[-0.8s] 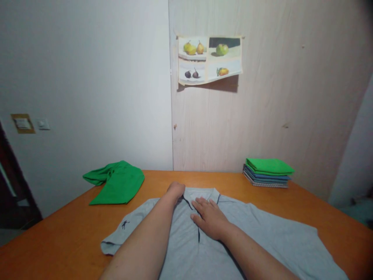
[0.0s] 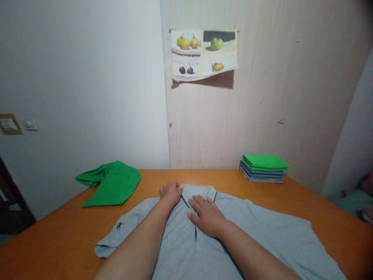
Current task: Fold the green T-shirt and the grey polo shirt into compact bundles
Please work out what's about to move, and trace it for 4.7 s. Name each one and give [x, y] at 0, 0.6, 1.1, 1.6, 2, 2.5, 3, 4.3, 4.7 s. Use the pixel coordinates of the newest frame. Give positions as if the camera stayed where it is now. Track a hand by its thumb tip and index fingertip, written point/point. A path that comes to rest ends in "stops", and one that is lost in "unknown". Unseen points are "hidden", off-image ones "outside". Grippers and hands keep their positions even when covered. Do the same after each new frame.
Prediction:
left hand: [180, 188]/[178, 188] [189, 201]/[187, 195] [194, 202]/[187, 193] [191, 199]/[186, 198] stops
right hand: [189, 215]/[189, 200] [207, 194]/[208, 190] [207, 198]/[212, 190] [206, 200]/[208, 198] [212, 193]/[210, 193] [237, 183]/[235, 187] [223, 190]/[222, 184] unknown

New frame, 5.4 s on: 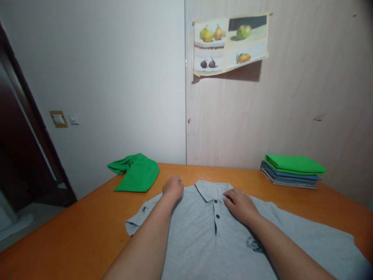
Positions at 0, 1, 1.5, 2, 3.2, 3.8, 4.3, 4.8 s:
left hand: [180, 183]/[182, 185] [173, 192]/[172, 190] unknown

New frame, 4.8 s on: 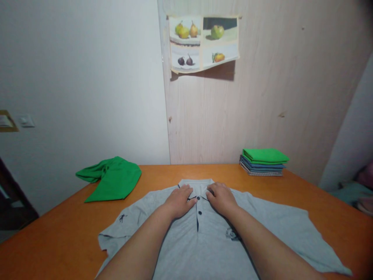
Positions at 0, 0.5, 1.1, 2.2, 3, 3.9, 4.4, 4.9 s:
grey polo shirt: [198, 240] [199, 239] [200, 238] [200, 221] [200, 234] [202, 241] stops
left hand: [196, 201]/[194, 190] [196, 201]/[193, 190] [197, 200]/[192, 188] [198, 187]/[186, 177] [182, 200]/[179, 195] [192, 217]/[179, 200] [199, 225]/[195, 203] [208, 238]/[206, 214]
right hand: [208, 192]/[208, 190] [208, 192]/[212, 184] [206, 194]/[214, 185] [203, 184]/[212, 176] [223, 194]/[227, 189] [219, 210]/[225, 198] unknown

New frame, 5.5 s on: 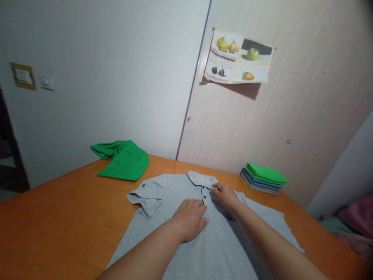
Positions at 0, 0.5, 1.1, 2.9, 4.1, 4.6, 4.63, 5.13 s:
left hand: [208, 221]/[208, 211] [209, 222]/[211, 209] [208, 222]/[210, 210] [208, 221]/[209, 209] [208, 222]/[208, 208] [197, 207]/[196, 200] [197, 207]/[195, 199] [193, 206]/[185, 194]
right hand: [213, 189]/[211, 187] [207, 190]/[204, 188] [206, 186]/[205, 184] [242, 192]/[242, 192] [224, 195]/[225, 192] [202, 202]/[205, 194] [202, 202]/[205, 193] [197, 206]/[198, 195]

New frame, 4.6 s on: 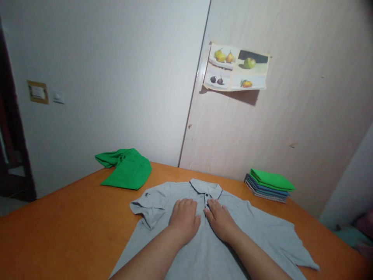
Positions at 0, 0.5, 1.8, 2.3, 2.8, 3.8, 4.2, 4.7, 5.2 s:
grey polo shirt: [205, 236] [204, 235] [203, 231] [201, 230] [201, 229] [201, 229] [201, 234] [201, 233] [202, 238]
left hand: [200, 217]/[198, 208] [196, 216]/[187, 203] unknown
right hand: [205, 211]/[208, 201] [200, 215]/[201, 204] [199, 215]/[200, 204] [199, 215]/[200, 203] [200, 214]/[200, 204] [199, 214]/[200, 203] [215, 201]/[209, 197] [206, 211]/[204, 205] [206, 212]/[204, 206]

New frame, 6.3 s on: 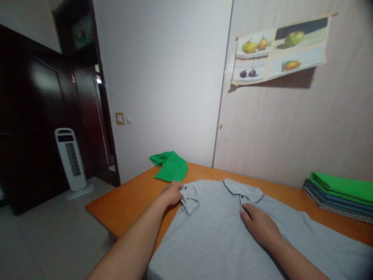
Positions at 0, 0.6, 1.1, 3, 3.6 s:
left hand: [180, 196]/[182, 192] [183, 171]/[184, 182] [207, 179]/[206, 182] [205, 178]/[202, 177] [203, 179]/[202, 177]

